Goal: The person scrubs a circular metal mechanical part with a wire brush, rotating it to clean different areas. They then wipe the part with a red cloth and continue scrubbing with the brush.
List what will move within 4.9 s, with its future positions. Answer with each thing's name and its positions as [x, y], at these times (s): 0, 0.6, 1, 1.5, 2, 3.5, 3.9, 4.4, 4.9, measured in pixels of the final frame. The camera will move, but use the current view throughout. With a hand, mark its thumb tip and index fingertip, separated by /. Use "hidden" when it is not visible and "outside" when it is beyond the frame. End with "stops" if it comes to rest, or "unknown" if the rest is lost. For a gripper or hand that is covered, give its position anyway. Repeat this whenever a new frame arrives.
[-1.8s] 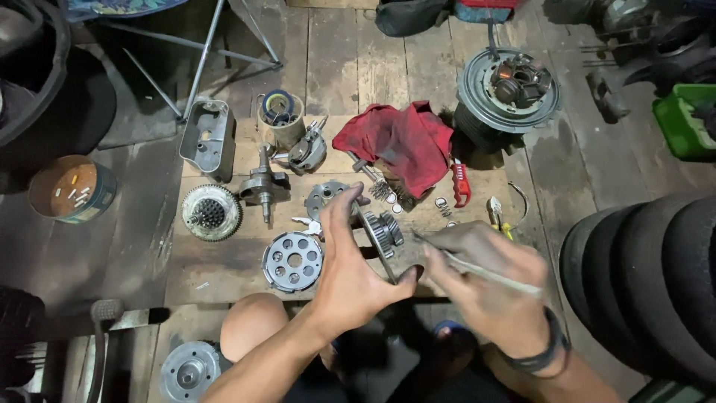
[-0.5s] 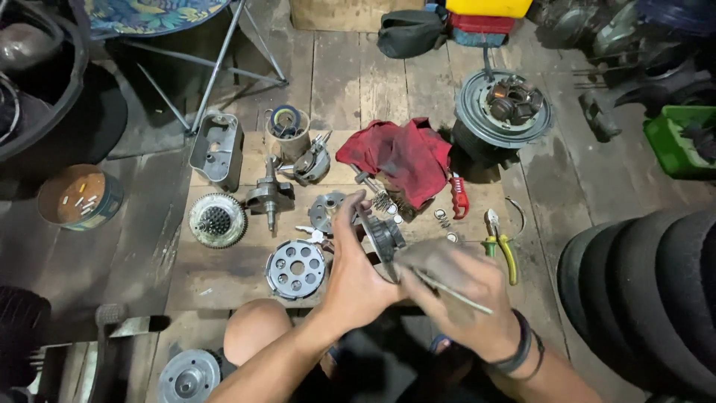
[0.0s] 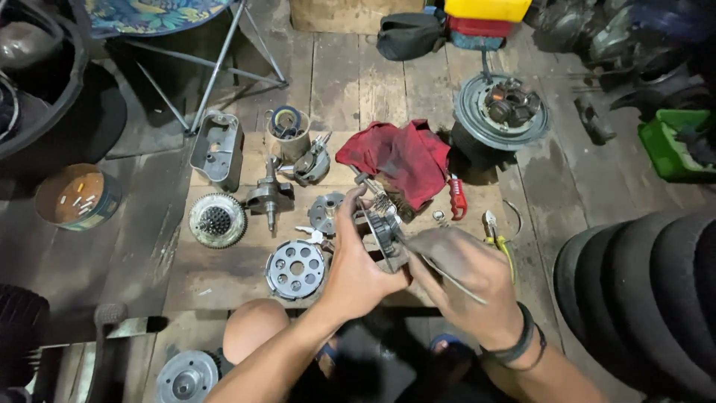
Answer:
thin-handled wire brush: [441, 272] [441, 261] [451, 255] [435, 290] [440, 269] [436, 255] [490, 249] [457, 260] [431, 270]
left hand: [414, 273]/[360, 191] [415, 276]/[371, 189] [410, 274]/[367, 191] [419, 269]/[355, 189] [418, 267]/[354, 188] [412, 276]/[362, 189] [372, 264]/[387, 204] [343, 222]/[398, 218] [357, 228]/[332, 225]
right hand: [409, 261]/[408, 256] [410, 256]/[407, 249] [413, 249]/[413, 242] [406, 260]/[406, 255] [406, 262]/[405, 255] [412, 248]/[410, 239] [448, 224]/[447, 227] [416, 249]/[428, 237] [398, 257]/[402, 252]

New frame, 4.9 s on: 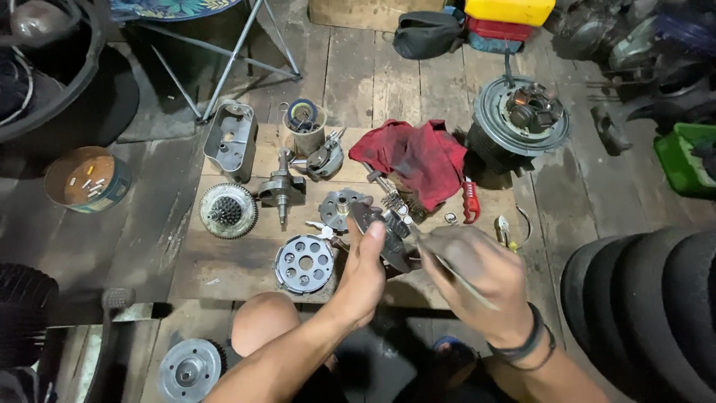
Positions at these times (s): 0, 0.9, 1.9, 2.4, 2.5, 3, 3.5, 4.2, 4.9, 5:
round toothed metal clutch hub: [388, 237] [388, 237] [391, 238] [389, 238] [391, 236] [392, 238] [392, 236] [407, 258] [417, 242] [414, 239]
thin-handled wire brush: [452, 272] [466, 283] [460, 270] [441, 285] [455, 274] [446, 283] [456, 280] [458, 253] [520, 271] [519, 297]
left hand: [374, 225]/[345, 221] [357, 210]/[389, 208] [365, 215]/[377, 209] [373, 219]/[374, 212] [376, 219]/[357, 216] [385, 219]/[349, 221] [380, 222]/[347, 218] [370, 220]/[438, 233] [431, 276]/[397, 191] [426, 275]/[391, 188]
right hand: [418, 257]/[422, 253] [420, 274]/[419, 265] [432, 269]/[425, 259] [419, 267]/[416, 259] [427, 271]/[420, 266] [415, 266]/[426, 261] [416, 269]/[412, 255] [417, 232]/[419, 225] [459, 242]/[469, 233] [456, 267]/[464, 260]

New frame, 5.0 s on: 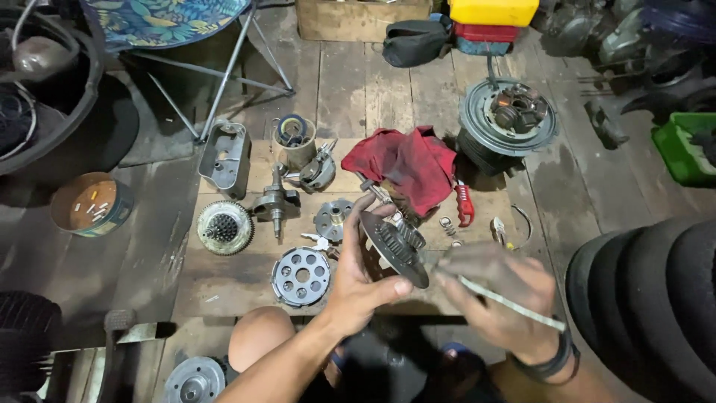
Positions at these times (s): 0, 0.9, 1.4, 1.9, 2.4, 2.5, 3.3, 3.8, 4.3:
thin-handled wire brush: [500, 299] [490, 312] [480, 315] [498, 296] [475, 298] [494, 300] [469, 291] [476, 268] [534, 244]
left hand: [407, 282]/[373, 197] [414, 290]/[370, 204] [430, 310]/[390, 214] [427, 292]/[380, 208] [428, 295]/[382, 210] [430, 294]/[383, 209] [425, 289]/[374, 204] [419, 281]/[370, 200] [401, 284]/[392, 197]
right hand: [437, 272]/[445, 264] [439, 283]/[439, 276] [441, 300]/[435, 288] [446, 277]/[451, 270] [441, 271]/[444, 263] [438, 285]/[445, 276] [433, 272]/[440, 266] [429, 272]/[428, 263] [476, 232]/[483, 228]

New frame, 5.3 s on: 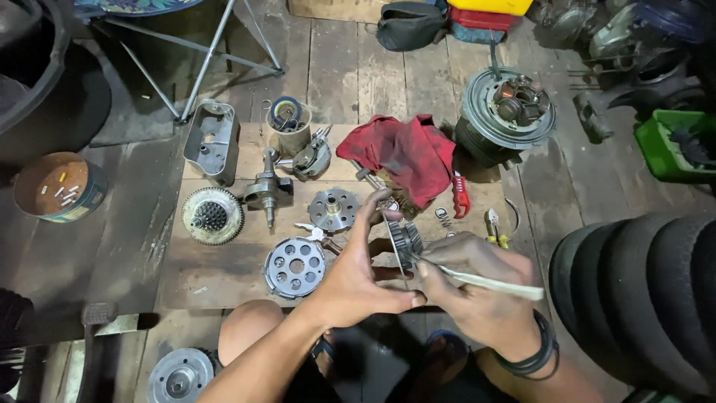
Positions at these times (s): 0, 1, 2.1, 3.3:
round toothed metal clutch hub: [402, 243] [397, 237] [399, 236] [395, 226]
thin-handled wire brush: [479, 280] [490, 285] [474, 301] [452, 280]
left hand: [413, 297]/[388, 189] [415, 286]/[379, 188] [412, 283]/[378, 185] [410, 278]/[373, 177]

